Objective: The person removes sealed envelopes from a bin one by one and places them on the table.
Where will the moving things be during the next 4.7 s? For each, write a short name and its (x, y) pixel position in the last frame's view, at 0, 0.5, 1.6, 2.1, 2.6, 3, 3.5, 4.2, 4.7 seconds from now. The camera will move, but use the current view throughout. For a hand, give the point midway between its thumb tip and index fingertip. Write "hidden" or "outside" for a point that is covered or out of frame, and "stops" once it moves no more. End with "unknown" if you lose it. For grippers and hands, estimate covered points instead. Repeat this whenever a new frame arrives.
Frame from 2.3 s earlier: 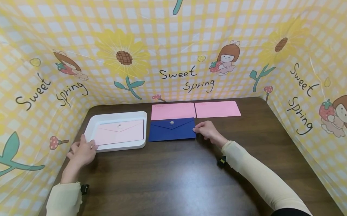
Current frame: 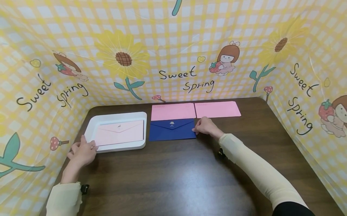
right hand: (188, 131) (189, 131) (181, 136) (182, 135) (182, 135) (180, 136) (176, 136) (161, 130) (144, 128)

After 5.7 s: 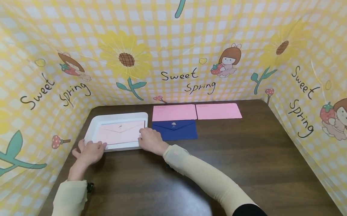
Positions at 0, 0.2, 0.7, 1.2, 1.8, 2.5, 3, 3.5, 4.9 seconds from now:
right hand: (135, 138) (135, 138) (134, 138) (131, 137) (129, 136) (130, 133) (132, 130) (131, 129) (133, 132)

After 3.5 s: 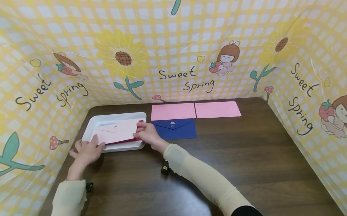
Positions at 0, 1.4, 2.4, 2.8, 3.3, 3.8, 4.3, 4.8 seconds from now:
pale pink envelope: (116, 132) (117, 133) (121, 133) (125, 134) (130, 132) (135, 131) (134, 131) (138, 131)
left hand: (95, 139) (93, 143) (96, 143) (95, 144) (97, 142) (99, 142) (105, 142) (109, 141)
right hand: (130, 129) (132, 132) (137, 133) (141, 132) (146, 130) (151, 129) (152, 130) (156, 130)

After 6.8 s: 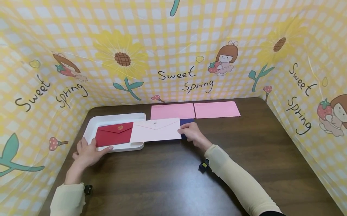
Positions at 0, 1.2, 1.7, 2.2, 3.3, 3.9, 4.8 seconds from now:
pale pink envelope: (156, 130) (166, 130) (170, 129) (173, 129) (182, 131) (191, 128) (201, 129)
left hand: (98, 143) (90, 145) stops
right hand: (173, 130) (182, 130) (186, 130) (189, 129) (197, 130) (207, 128) (216, 129)

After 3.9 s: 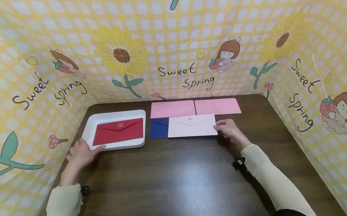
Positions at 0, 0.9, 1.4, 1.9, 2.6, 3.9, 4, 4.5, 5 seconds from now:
pale pink envelope: (192, 126) (202, 126) (208, 126) (214, 125) (220, 124) stops
right hand: (207, 126) (217, 126) (223, 126) (228, 126) (234, 125) stops

